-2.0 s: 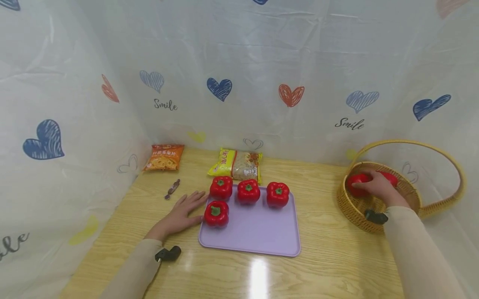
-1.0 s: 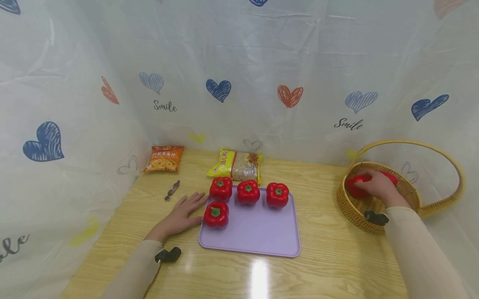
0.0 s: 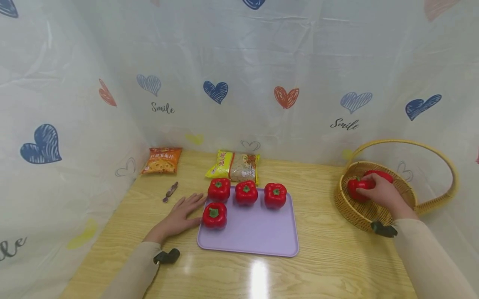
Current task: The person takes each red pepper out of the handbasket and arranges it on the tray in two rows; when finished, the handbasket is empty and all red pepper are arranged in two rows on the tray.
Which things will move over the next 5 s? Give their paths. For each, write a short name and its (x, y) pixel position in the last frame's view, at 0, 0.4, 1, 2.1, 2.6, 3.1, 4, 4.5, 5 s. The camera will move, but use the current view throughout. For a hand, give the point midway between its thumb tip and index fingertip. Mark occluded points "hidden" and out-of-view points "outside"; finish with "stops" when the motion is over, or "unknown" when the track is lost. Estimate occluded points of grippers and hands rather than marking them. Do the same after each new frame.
red bell pepper: (360, 189) (359, 189) (360, 187) (362, 190) (357, 191) (348, 192) (331, 200) (320, 205) (310, 209)
right hand: (361, 186) (362, 185) (365, 185) (367, 189) (362, 192) (352, 193) (334, 202) (323, 207) (312, 212)

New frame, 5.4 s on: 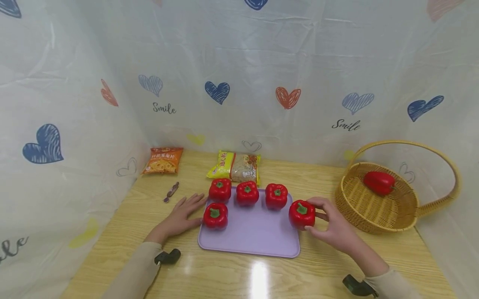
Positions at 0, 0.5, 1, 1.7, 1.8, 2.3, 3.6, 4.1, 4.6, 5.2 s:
red bell pepper: (302, 214) (287, 219) (273, 221) (256, 220) (254, 220) (248, 220) stops
right hand: (305, 217) (289, 222) (275, 224) (257, 225) (255, 224) (249, 224) (252, 224) (265, 224) (282, 221) (305, 213)

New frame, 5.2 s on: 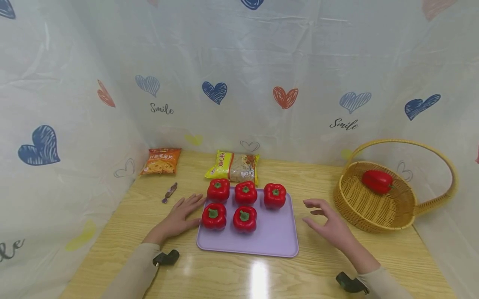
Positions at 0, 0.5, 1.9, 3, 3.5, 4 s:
right hand: (303, 213) (325, 203) (379, 180) (386, 175) (382, 178) (379, 183)

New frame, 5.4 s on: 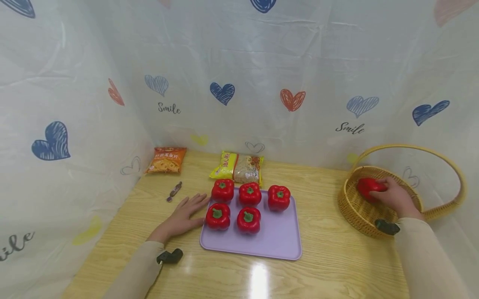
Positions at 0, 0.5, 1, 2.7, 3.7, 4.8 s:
red bell pepper: (372, 189) (370, 189) (374, 190) (372, 194) (365, 197) (337, 207)
right hand: (377, 189) (373, 186) (378, 186) (372, 190) (364, 194) (335, 207)

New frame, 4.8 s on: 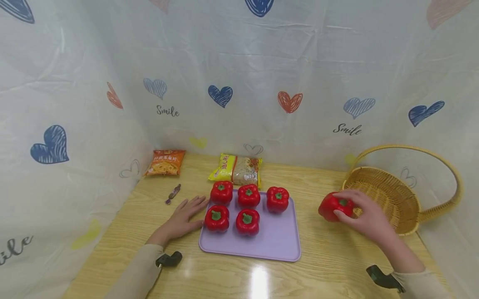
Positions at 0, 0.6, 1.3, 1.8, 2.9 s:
red bell pepper: (335, 208) (313, 215) (292, 222) (283, 226) (277, 224)
right hand: (334, 208) (311, 217) (288, 226) (277, 230) (273, 225)

